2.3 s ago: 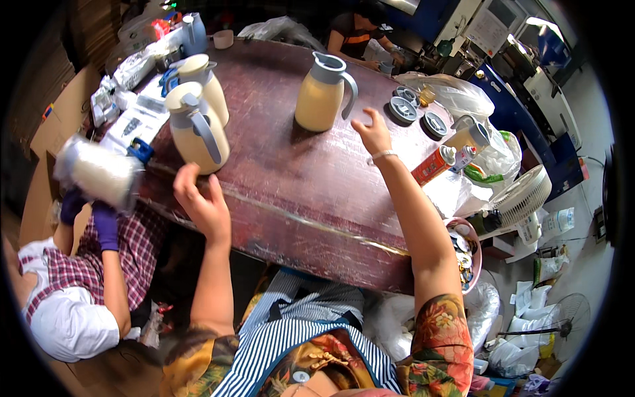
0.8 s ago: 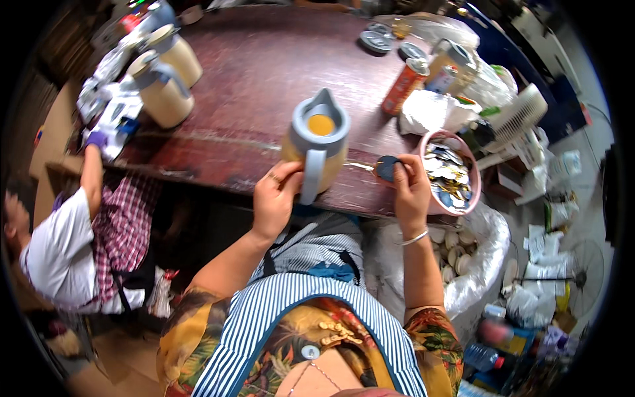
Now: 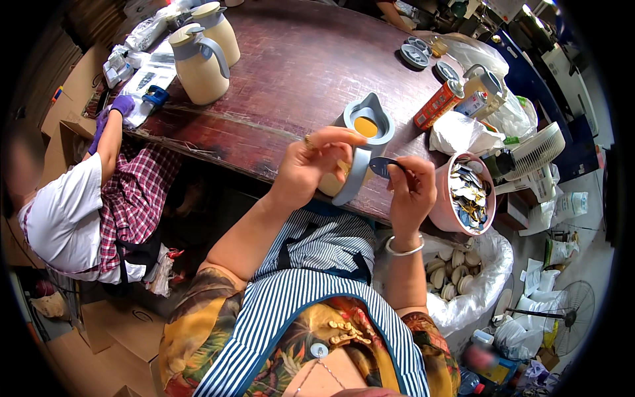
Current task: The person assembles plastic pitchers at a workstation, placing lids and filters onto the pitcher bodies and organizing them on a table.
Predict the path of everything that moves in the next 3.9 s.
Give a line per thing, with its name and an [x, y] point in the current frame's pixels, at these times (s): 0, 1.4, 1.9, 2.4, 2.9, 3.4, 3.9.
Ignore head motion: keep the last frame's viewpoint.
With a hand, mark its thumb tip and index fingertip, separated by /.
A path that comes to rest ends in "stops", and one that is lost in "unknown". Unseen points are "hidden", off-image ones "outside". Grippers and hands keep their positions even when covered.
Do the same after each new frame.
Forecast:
cream pitcher with grey handle: [355, 147] [330, 155] [376, 179] [349, 196] [324, 195] [318, 195] [329, 191]
cream pitcher lid: hidden hidden [462, 269] [402, 195] [400, 212] [395, 194] [398, 179]
round blue tag with gold string: [385, 167] [301, 174] [318, 187] [342, 206] [334, 191] [326, 178] hidden
left hand: [342, 154]/[353, 132] [294, 152]/[288, 140] [358, 196]/[359, 180] [343, 204]/[344, 178] [359, 191]/[365, 169] [330, 178]/[338, 158] [350, 181]/[345, 156]
right hand: [388, 167]/[401, 155] [454, 256]/[464, 250] [477, 276]/[476, 253] [392, 235]/[386, 179] [375, 257]/[366, 184] [375, 271]/[349, 223] [357, 198]/[367, 139]

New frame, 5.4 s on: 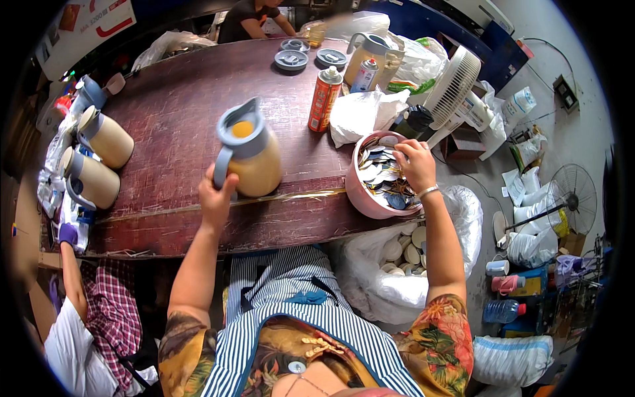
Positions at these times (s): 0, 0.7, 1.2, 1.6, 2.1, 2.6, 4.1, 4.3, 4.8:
cream pitcher with grey handle: [249, 154] [237, 206] [238, 207] [239, 206] [238, 203] [231, 207] [249, 216] [250, 220] [263, 254]
round blue tag with gold string: hidden hidden [401, 177] [400, 171] [273, 225] [274, 226] hidden hidden [256, 237]
left hand: [236, 176]/[228, 175] [251, 242]/[244, 245] [249, 246]/[243, 247] [225, 241]/[241, 229] [250, 240]/[249, 227] [210, 241]/[216, 239] [212, 232]/[202, 218] [212, 235]/[203, 221] [272, 267]/[264, 246]
right hand: [395, 153]/[398, 149] [419, 158]/[420, 155] [401, 174]/[407, 166] [409, 168]/[411, 165] [284, 222]/[283, 217] [289, 221]/[287, 218] [383, 263]/[389, 252] [394, 259]/[403, 248] [310, 277]/[286, 257]

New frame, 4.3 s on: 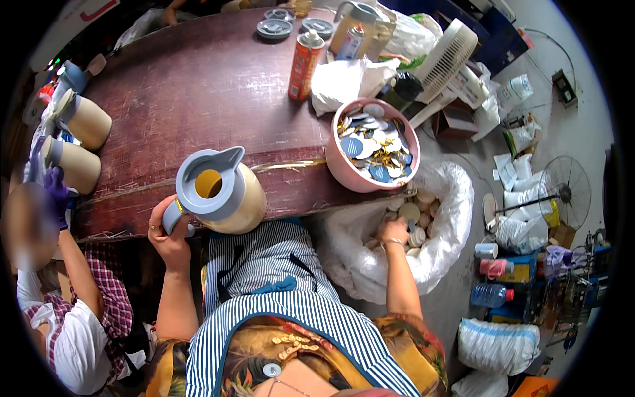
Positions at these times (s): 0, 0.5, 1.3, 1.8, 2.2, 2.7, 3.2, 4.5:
cream pitcher with grey handle: [221, 194] [233, 227] [192, 205] [219, 254] [222, 250] [200, 193] [212, 239] [91, 147]
cream pitcher lid: hidden [319, 193] [304, 163] [315, 219] [318, 208] [311, 139] [287, 214] [64, 128]
round blue tag with gold string: hidden [219, 211] [178, 202] [185, 195] [191, 190] [199, 184] hidden hidden
left hand: [182, 211]/[172, 196] [238, 244]/[226, 221] [202, 233]/[184, 208] [211, 249]/[207, 221] [212, 249]/[207, 222] [218, 203]/[208, 178] [206, 239]/[200, 212] [215, 155]/[205, 141]
right hand: [380, 235]/[389, 225] [277, 256]/[247, 233] [231, 279]/[225, 153] [263, 274]/[233, 277] [266, 271]/[236, 270] [221, 163]/[204, 122] [243, 285]/[222, 281] [398, 128]/[397, 122]

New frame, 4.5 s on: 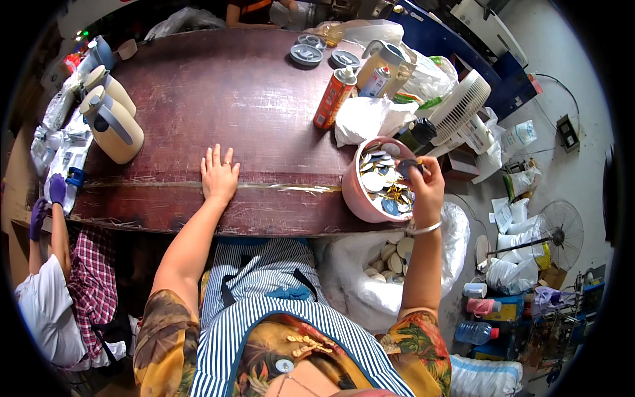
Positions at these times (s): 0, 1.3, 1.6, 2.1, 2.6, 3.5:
round blue tag with gold string: [408, 169] [303, 182] [303, 183] [303, 183] [303, 183] hidden
dark flip-top water bottle: [417, 135] [417, 135] [417, 135] [419, 136] [478, 200] [380, 249]
right hand: [412, 167]/[412, 161] [298, 212]/[312, 182] [419, 156]/[436, 149] [407, 144]/[419, 141] [490, 218]/[469, 183] [337, 276]/[380, 225]

